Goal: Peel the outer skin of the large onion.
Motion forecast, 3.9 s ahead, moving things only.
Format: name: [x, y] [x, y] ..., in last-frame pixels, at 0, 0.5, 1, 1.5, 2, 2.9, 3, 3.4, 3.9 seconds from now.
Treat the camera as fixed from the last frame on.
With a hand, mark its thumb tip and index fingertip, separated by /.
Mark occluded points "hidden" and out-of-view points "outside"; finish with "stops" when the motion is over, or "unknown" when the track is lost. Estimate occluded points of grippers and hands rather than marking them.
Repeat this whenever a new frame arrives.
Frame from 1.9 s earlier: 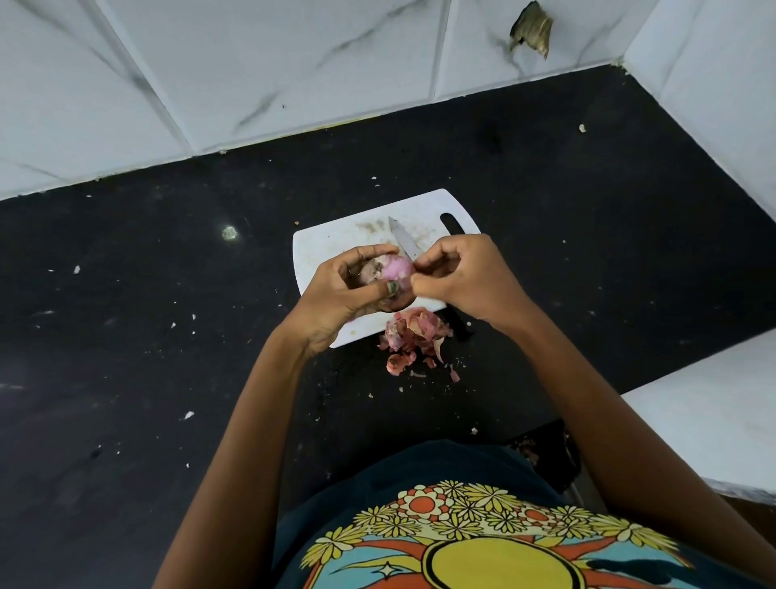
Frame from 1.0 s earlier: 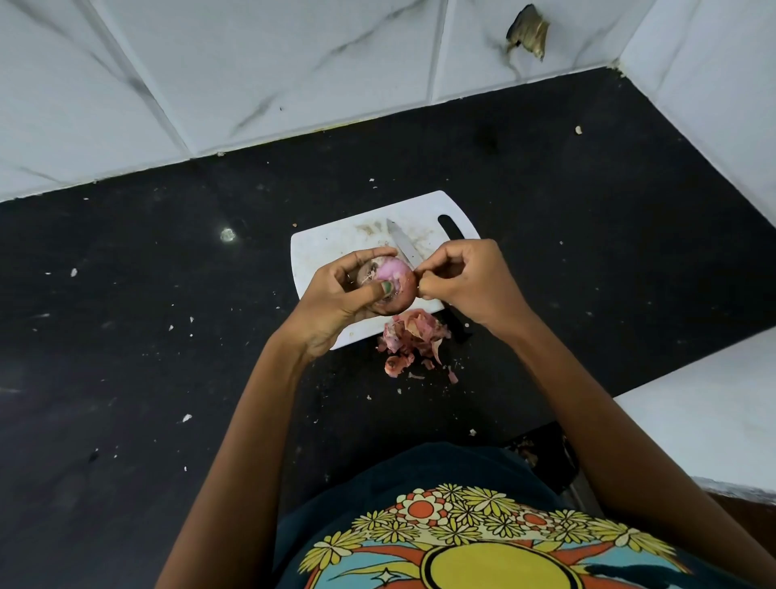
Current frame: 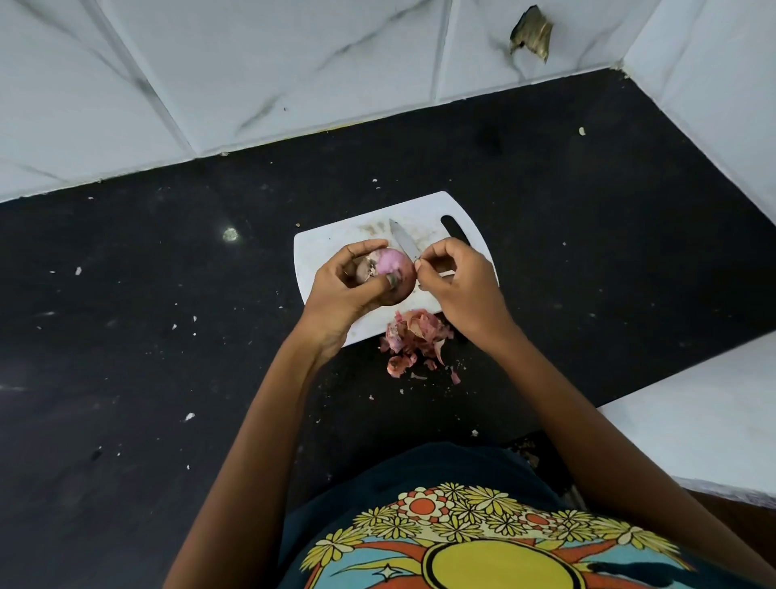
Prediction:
left hand: [390, 279]/[389, 245] [388, 278]/[397, 245] [393, 280]/[406, 247] [385, 282]/[400, 251] [377, 280]/[395, 247] [368, 246]/[389, 245] [372, 247]/[389, 245] [373, 242]/[378, 236] [360, 243]/[380, 243]
right hand: [419, 261]/[419, 261] [405, 271]/[406, 261] [408, 276]/[410, 267] [418, 277]/[411, 274] [403, 276]/[404, 269] [406, 271]/[399, 259] [392, 281]/[389, 256] [392, 284]/[391, 272] [419, 275]/[412, 282]

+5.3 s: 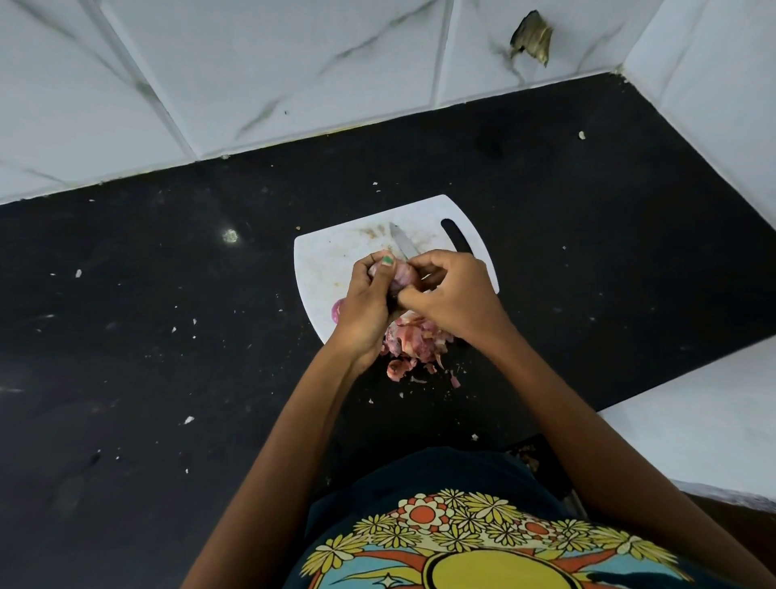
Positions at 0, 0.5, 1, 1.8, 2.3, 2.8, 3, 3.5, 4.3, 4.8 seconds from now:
large red onion: [394, 281] [395, 284] [395, 288] [388, 291] [387, 287] [375, 295] [374, 294] [386, 298] [378, 287] [374, 284]
left hand: [385, 257]/[392, 254] [381, 257]/[390, 264] [379, 258]/[394, 262] [376, 259]/[391, 269] [373, 255]/[388, 267] [369, 258]/[386, 268] [352, 247]/[382, 265] [361, 250]/[390, 262] [362, 257]/[394, 277] [361, 253]/[393, 274]
right hand: [403, 289]/[401, 272] [391, 294]/[396, 280] [421, 279]/[408, 269] [410, 282]/[406, 277] [402, 274]/[401, 263] [426, 289]/[420, 290] [422, 293]/[416, 287] [386, 296]/[389, 270] [402, 277]/[395, 262] [413, 285]/[419, 282]

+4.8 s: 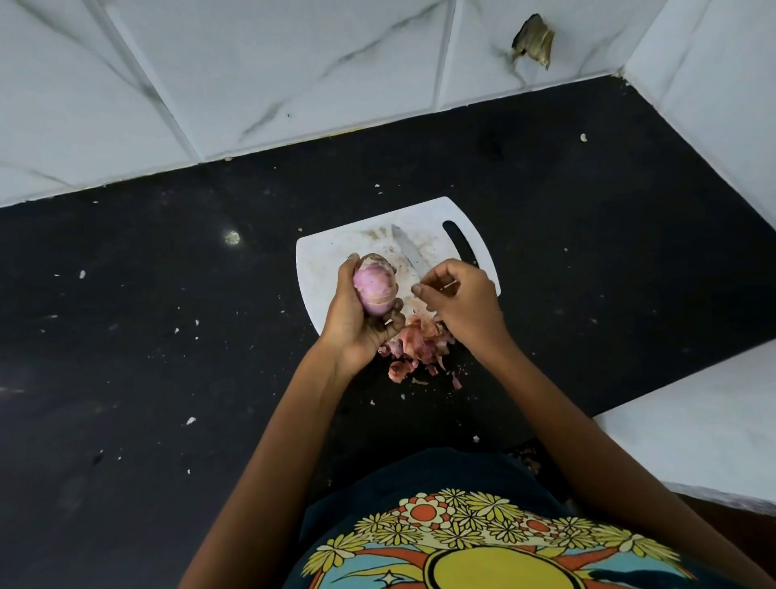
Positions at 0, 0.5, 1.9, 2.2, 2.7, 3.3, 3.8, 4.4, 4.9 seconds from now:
right hand: [414, 286]/[421, 284] [408, 281]/[401, 265] [401, 291]/[401, 280] [397, 284]/[402, 275] [425, 290]/[421, 282] [387, 291]/[396, 271] [403, 289]/[402, 277] [399, 287]/[402, 279] [410, 299]/[413, 288]

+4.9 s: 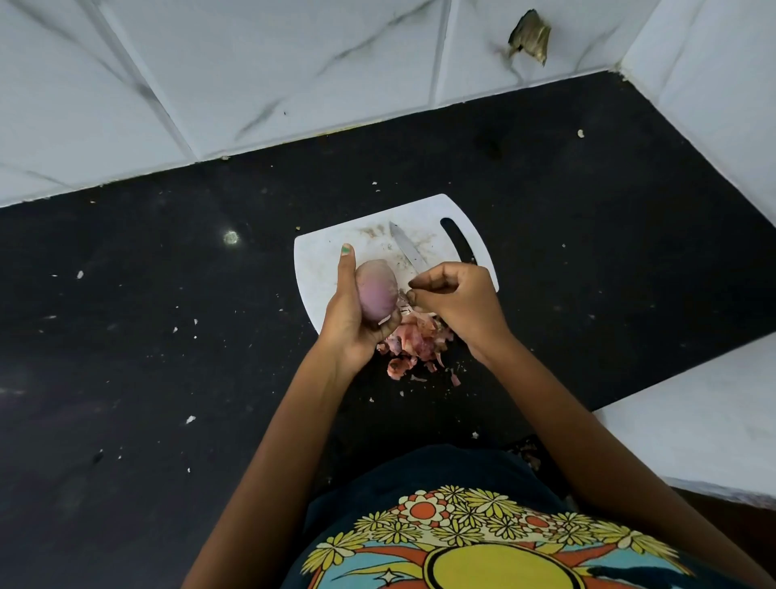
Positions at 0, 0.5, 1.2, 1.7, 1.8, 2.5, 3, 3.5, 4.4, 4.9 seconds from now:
left hand: [353, 244]/[390, 271] [352, 243]/[374, 270] [368, 238]/[382, 271] [362, 241]/[374, 274] [362, 242]/[376, 273] [359, 248]/[369, 270] [351, 247]/[382, 270] [350, 245]/[382, 269] [359, 244]/[384, 274] [344, 244]/[377, 269]
right hand: [408, 297]/[411, 285] [402, 277]/[397, 269] [405, 285]/[404, 275] [390, 285]/[391, 281] [397, 278]/[396, 276] [384, 286]/[388, 278] [409, 294]/[408, 295] [391, 276]/[388, 271] [402, 291]/[394, 281] [394, 283]/[397, 280]

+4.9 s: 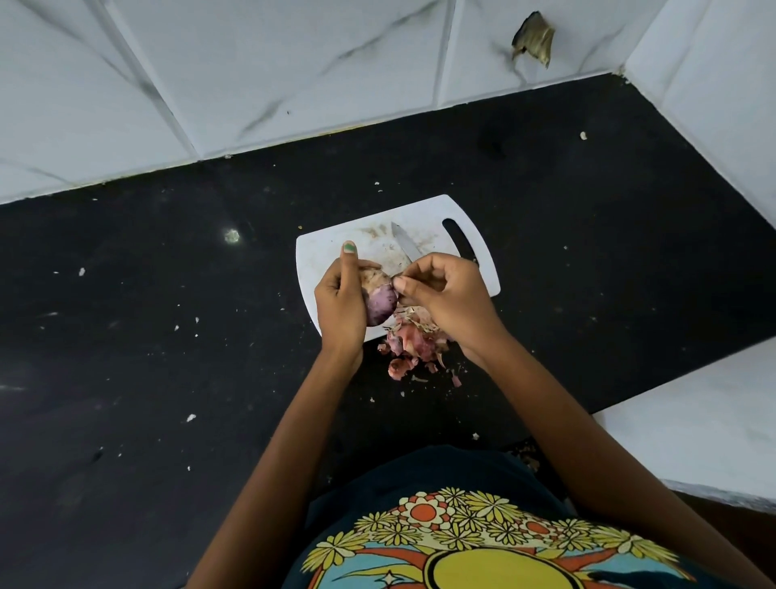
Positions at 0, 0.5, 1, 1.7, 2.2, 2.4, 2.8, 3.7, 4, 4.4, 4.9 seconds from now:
large red onion: [377, 296] [376, 294] [380, 302] [379, 301] [372, 298] [373, 298] [378, 300] [390, 276] stops
left hand: [346, 243]/[380, 269] [344, 253]/[387, 265] [346, 250]/[388, 272] [342, 242]/[389, 271] [330, 246]/[377, 268] [331, 247]/[380, 267] [338, 245]/[381, 271] [384, 259]/[392, 259] [383, 259]/[386, 258] [384, 264]/[387, 262] [372, 255]/[386, 266]
right hand: [396, 283]/[399, 280] [416, 288]/[418, 280] [409, 284]/[402, 281] [391, 298]/[390, 287] [394, 288]/[401, 287] [404, 294]/[410, 290] [402, 280]/[410, 310] [407, 277]/[409, 271] [398, 282]/[401, 273] [415, 269]/[415, 265] [420, 297]/[424, 314]

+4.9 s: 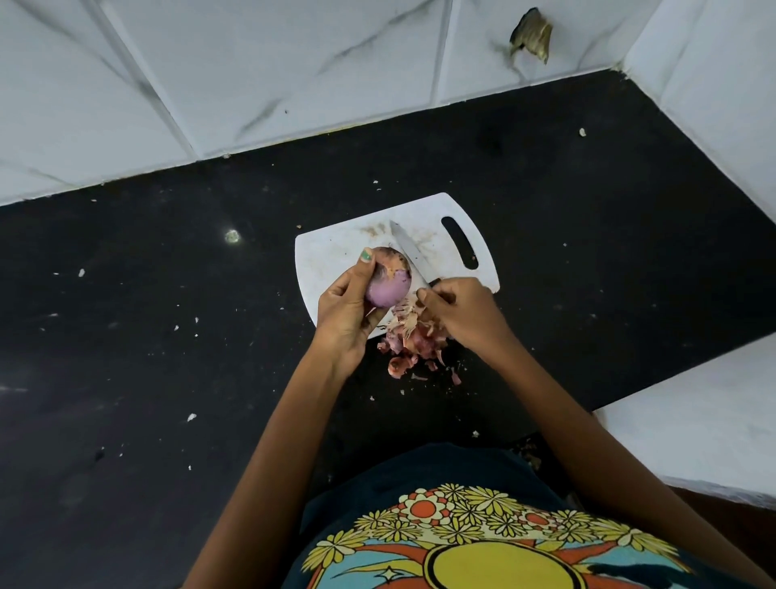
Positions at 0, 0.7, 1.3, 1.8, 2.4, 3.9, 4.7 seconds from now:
large red onion: [386, 278] [372, 250] [367, 189] [364, 197] [362, 213] [357, 210] [358, 227]
left hand: [370, 253]/[385, 264] [369, 227]/[379, 232] [366, 150]/[373, 165] [355, 152]/[370, 171] [361, 170]/[362, 185] [336, 171]/[355, 191] [354, 182]/[370, 188]
right hand: [419, 295]/[423, 312] [389, 245]/[396, 226] [395, 190]/[398, 171] [383, 193]/[394, 173] [392, 199]/[391, 197] [393, 268]/[395, 269] [369, 213]/[376, 193]

